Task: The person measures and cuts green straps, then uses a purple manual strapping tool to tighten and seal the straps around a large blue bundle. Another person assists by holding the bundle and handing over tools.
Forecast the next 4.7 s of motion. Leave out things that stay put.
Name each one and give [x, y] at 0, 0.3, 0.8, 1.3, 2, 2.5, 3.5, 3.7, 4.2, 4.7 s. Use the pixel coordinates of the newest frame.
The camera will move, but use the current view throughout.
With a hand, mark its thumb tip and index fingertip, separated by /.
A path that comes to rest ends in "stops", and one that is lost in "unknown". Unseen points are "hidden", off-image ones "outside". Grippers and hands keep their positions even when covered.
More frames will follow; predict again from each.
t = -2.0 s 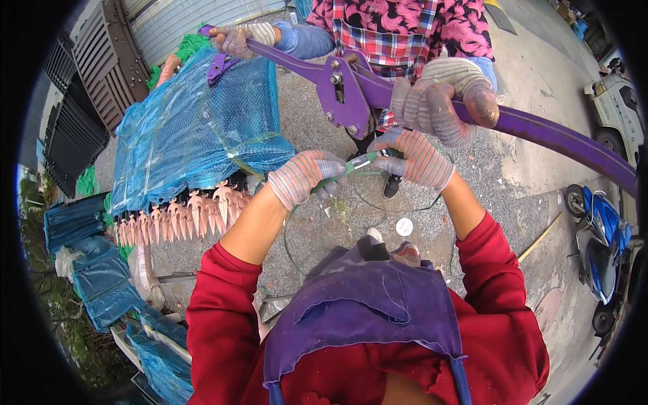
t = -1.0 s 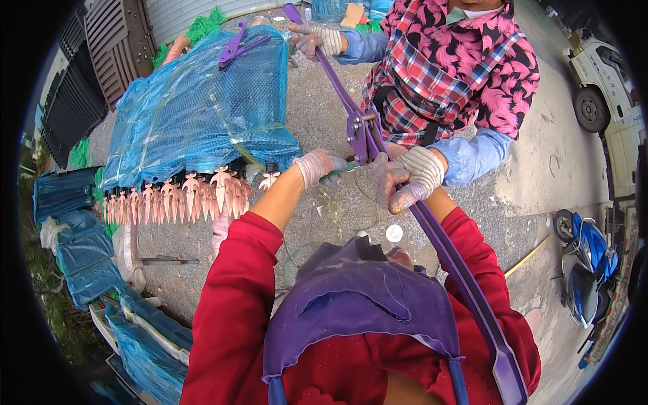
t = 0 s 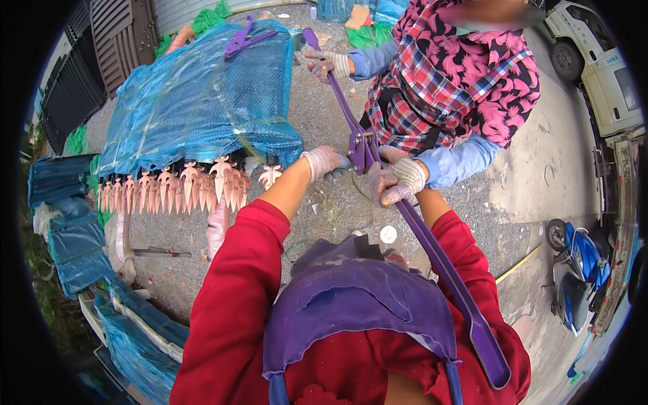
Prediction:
green strap with metal seal: [350, 168] [349, 169] [352, 188] [353, 194] [361, 191] hidden hidden [373, 217] [371, 226] [371, 218]
left hand: [351, 165]/[346, 171] [351, 166]/[346, 171] [349, 170]/[342, 176] [348, 174]/[342, 180] [340, 179]/[340, 178] [345, 176]/[343, 182] [366, 193]/[362, 193] [374, 203]/[366, 207] [388, 208]/[378, 211] [366, 199]/[359, 199]
right hand: [369, 160]/[369, 168] [373, 160]/[382, 175] [371, 171]/[367, 161] [370, 173]/[368, 166] [370, 173]/[365, 168] [374, 178]/[370, 173] [392, 181]/[387, 176] [400, 184]/[396, 182] [407, 201]/[402, 194] [395, 197]/[389, 189]

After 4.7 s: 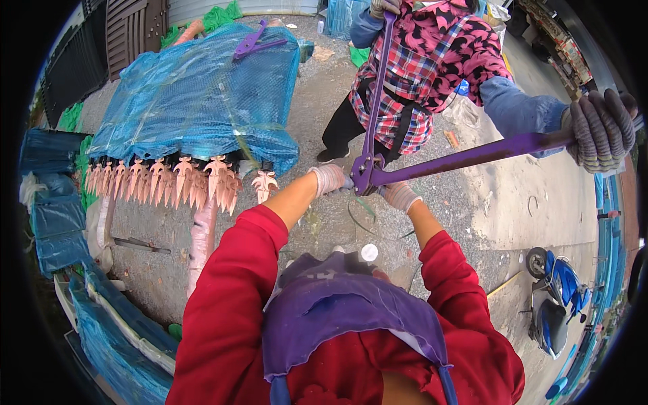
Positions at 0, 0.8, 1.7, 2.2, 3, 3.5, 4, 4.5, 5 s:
green strap with metal seal: [354, 210] [343, 195] [348, 192] [365, 217] [352, 198] [339, 194] [335, 194] [341, 196] [333, 191]
left hand: [349, 188]/[342, 190] [343, 178]/[333, 182] [345, 179]/[337, 184] [348, 177]/[339, 183] [326, 178]/[332, 174] [326, 167]/[318, 172] [332, 173]/[323, 174] [343, 170]/[334, 179] [329, 174]/[323, 182]
right hand: [378, 188]/[372, 181] [361, 175]/[363, 171] [365, 179]/[362, 175] [365, 181]/[365, 175] [357, 167]/[354, 162] [345, 166]/[343, 161] [352, 169]/[347, 162] [359, 167]/[354, 163] [349, 169]/[344, 164]

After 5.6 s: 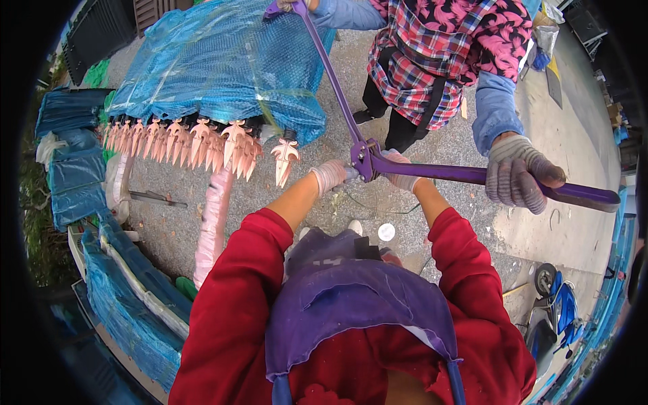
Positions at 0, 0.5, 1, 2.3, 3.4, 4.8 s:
green strap with metal seal: [402, 212] [349, 190] [347, 189] [362, 172] [362, 169] [256, 218]
left hand: [356, 175]/[347, 179] [352, 162]/[348, 163] [344, 175]/[337, 170] [355, 184]/[358, 179] [345, 178]/[348, 170] [242, 238]/[248, 223]
right hand: [385, 171]/[377, 166] [384, 161]/[375, 152] [367, 169]/[364, 161] [372, 176]/[372, 163] [389, 168]/[386, 160] [272, 211]/[280, 196]

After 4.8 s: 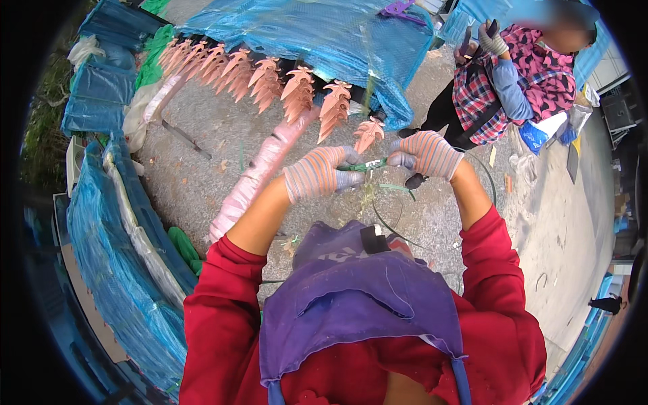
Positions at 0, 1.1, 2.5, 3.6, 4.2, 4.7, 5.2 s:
green strap with metal seal: [373, 164] [431, 126] [407, 81] [388, 88] [415, 90] [425, 91] [390, 62]
left hand: [361, 176]/[363, 166] [423, 132]/[420, 132] [401, 83]/[401, 88] [390, 78]/[391, 82] [410, 87]/[409, 92] [414, 88]/[415, 95] [377, 65]/[378, 72]
right hand: [392, 163]/[395, 155] [444, 112]/[443, 108] [419, 113]/[417, 112] [403, 94]/[394, 96] [415, 94]/[406, 94] [453, 101]/[444, 100] [466, 45]/[474, 33]

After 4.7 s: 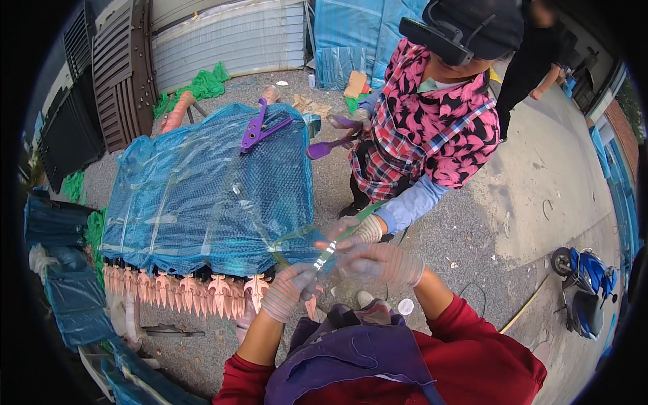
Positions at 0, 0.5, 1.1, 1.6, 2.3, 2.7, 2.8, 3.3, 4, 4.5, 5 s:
green strap with metal seal: [325, 255] [272, 262] [292, 229] [335, 209] [332, 208] [374, 227] stops
purple long-handled strap crimper: [354, 134] [343, 151] [360, 179] [402, 236] [406, 262] [395, 260] [394, 256] [379, 228] [364, 210] stops
left hand: [312, 273]/[318, 272] [264, 285]/[271, 281] [295, 256]/[297, 248] [330, 232]/[333, 226] [328, 262]/[318, 230] [284, 299]/[314, 282] [223, 261]/[263, 267] [136, 228]/[158, 234] [171, 320]/[193, 311] [182, 324]/[205, 316] [188, 324]/[205, 318]
right hand: [356, 265]/[348, 261] [336, 149]/[337, 121] [427, 133]/[419, 152] [536, 197]/[514, 220] [570, 213]/[550, 234] [591, 198]/[579, 215] [595, 196]/[584, 212] [589, 164]/[582, 179] [504, 93]/[499, 98] [494, 98]/[491, 107] [490, 94]/[486, 101]

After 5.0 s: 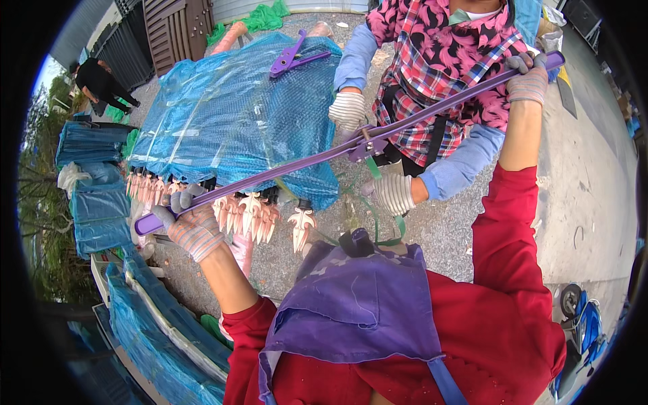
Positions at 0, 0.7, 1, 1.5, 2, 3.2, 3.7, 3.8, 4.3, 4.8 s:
purple long-handled strap crimper: [366, 143] [352, 145] [336, 157] [326, 133] [338, 124] [269, 134] [331, 127] [340, 124] [335, 88] [274, 170]
left hand: [154, 206]/[167, 203] [97, 165]/[126, 151] unknown
right hand: [539, 54]/[532, 59] [548, 10]/[524, 18] outside/[527, 6] [578, 13]/[570, 24] [553, 45]/[544, 48] outside [570, 35]/[561, 38] [566, 47]/[557, 49] [595, 42]/[590, 49] unknown

